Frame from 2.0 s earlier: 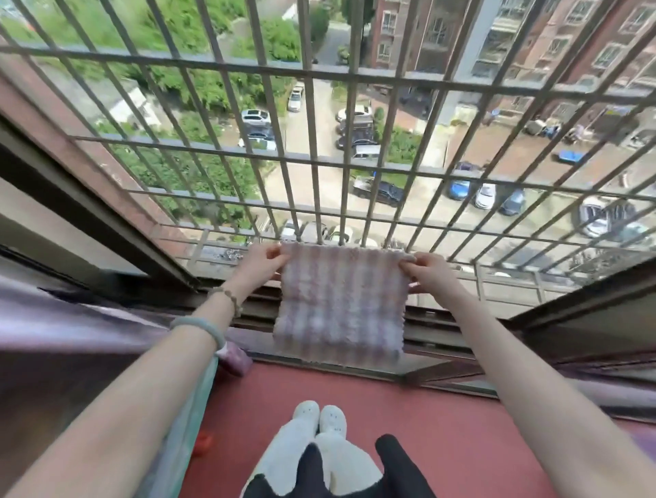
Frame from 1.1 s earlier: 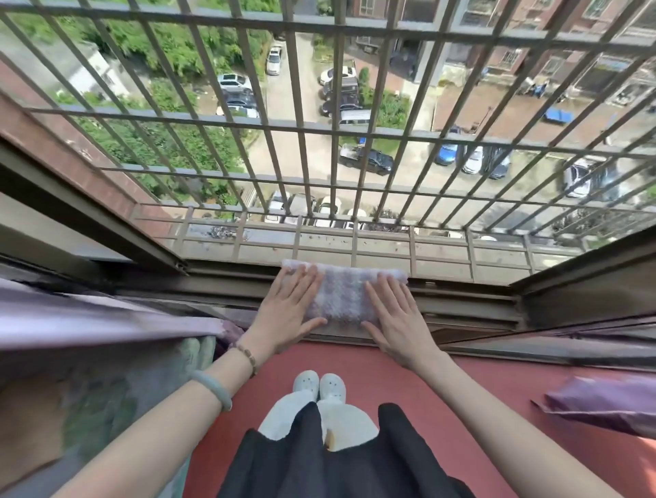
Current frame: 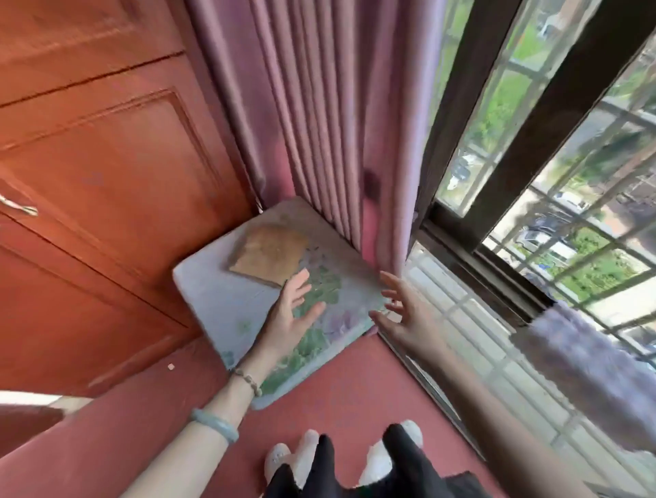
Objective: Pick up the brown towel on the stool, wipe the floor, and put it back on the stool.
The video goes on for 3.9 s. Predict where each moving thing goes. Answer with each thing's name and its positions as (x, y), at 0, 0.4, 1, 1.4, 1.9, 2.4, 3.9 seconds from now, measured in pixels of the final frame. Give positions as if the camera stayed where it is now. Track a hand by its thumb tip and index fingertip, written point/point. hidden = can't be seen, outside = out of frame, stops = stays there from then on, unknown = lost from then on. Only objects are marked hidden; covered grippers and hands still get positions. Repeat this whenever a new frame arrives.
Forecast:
brown towel: (269, 253) (269, 253) (269, 253) (269, 253) (268, 257) (272, 267) outside
left hand: (326, 303)/(309, 270) (206, 309)/(189, 273) (218, 264)/(206, 245) (236, 249)/(228, 238) (251, 247)/(248, 252) (253, 255)/(260, 253) outside
right hand: (371, 314)/(377, 273) (272, 308)/(285, 268) (283, 259)/(294, 237) (276, 266)/(298, 257) (274, 256)/(281, 263) (266, 282)/(273, 275) outside

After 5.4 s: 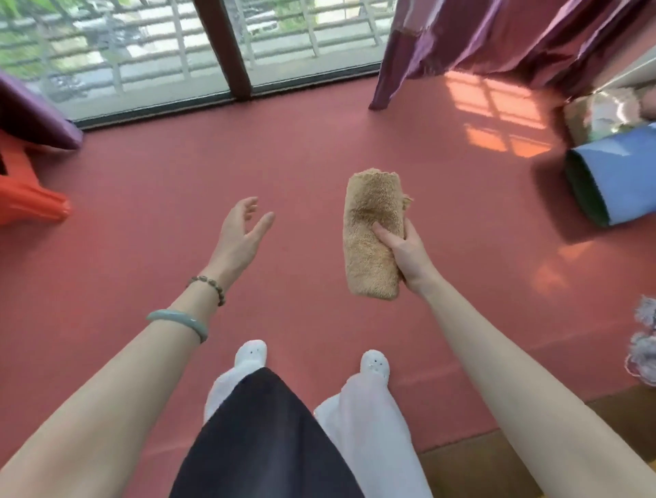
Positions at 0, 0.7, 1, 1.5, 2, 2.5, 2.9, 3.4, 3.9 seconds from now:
brown towel: (373, 234) (337, 245) (301, 221) (284, 323) (346, 227) (331, 280) (370, 244) (368, 248) (375, 258)
left hand: (271, 214)/(258, 199) (262, 292)/(246, 280) (249, 295)/(236, 285) (248, 293)/(239, 283) (281, 282)/(271, 270) (307, 275)/(299, 260) (316, 275)/(308, 259) stops
right hand: (370, 227)/(379, 217) (333, 245)/(337, 235) (298, 224)/(300, 210) (300, 328)/(285, 325) (349, 228)/(342, 216) (341, 286)/(330, 279) (373, 243)/(366, 231) (371, 255)/(364, 245) (378, 259)/(372, 246)

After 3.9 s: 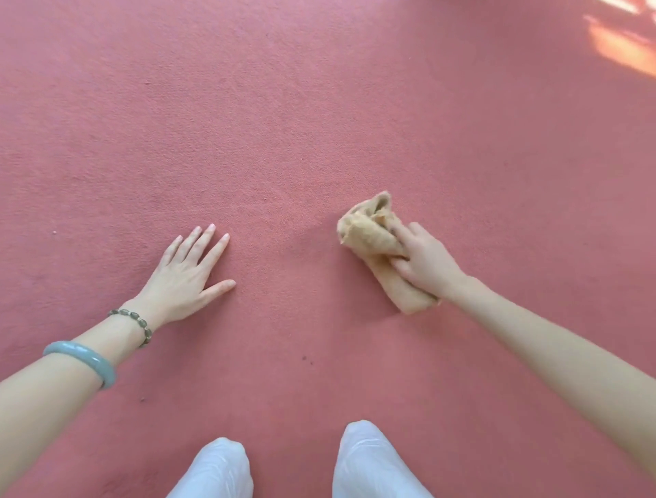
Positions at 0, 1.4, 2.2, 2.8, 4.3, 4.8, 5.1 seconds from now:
brown towel: (382, 249) (410, 162) (244, 160) (59, 215) (302, 211) (545, 188) (635, 188)
left hand: (234, 279)/(223, 236) (153, 272)/(124, 237) (109, 280)/(72, 249) (79, 294)/(41, 269) (250, 251)/(243, 208) (358, 246)/(344, 196) (405, 247)/(393, 203)
right hand: (389, 254)/(379, 219) (405, 168)/(413, 152) (247, 161)/(245, 127) (66, 219)/(61, 206) (315, 221)/(301, 192) (554, 190)/(557, 164) (648, 187)/outside

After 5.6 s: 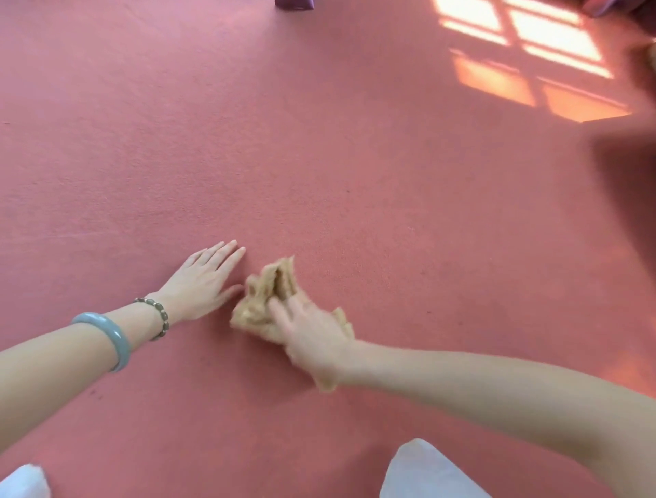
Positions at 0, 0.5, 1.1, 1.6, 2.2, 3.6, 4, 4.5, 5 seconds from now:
brown towel: (279, 313) (472, 262) (243, 370) (432, 186) (227, 211) outside outside outside outside
left hand: (242, 285)/(236, 250) (244, 285)/(238, 248) (216, 278)/(213, 239) (217, 256)/(208, 218) (152, 254)/(143, 213) outside outside outside outside
right hand: (293, 331)/(276, 310) (481, 264)/(478, 234) (262, 378)/(239, 352) (440, 179)/(450, 168) (234, 213)/(224, 193) outside outside outside outside

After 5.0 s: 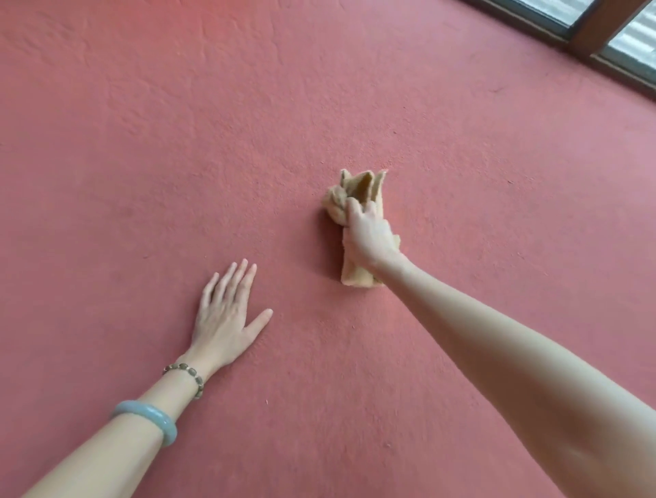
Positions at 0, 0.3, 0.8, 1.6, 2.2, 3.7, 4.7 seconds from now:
brown towel: (358, 221) (258, 242) (399, 187) (326, 124) (145, 228) (493, 241) hidden
left hand: (268, 308)/(250, 265) (266, 310)/(245, 275) (266, 310)/(248, 270) (267, 313)/(251, 270) (266, 315)/(247, 282) (265, 308)/(249, 271) unknown
right hand: (357, 223)/(353, 209) (262, 242)/(258, 230) (412, 179)/(415, 167) (334, 118)/(335, 113) (161, 235)/(140, 230) (505, 238)/(504, 221) unknown

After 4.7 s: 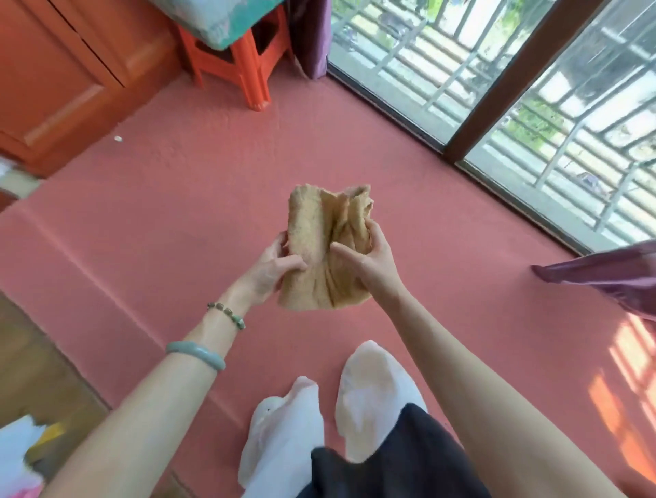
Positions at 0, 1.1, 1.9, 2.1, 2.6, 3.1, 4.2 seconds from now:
brown towel: (327, 247) (30, 362) outside outside outside outside outside
left hand: (309, 267)/(311, 238) outside outside outside outside outside outside
right hand: (331, 245)/(348, 223) (228, 333)/(200, 315) outside outside outside outside outside

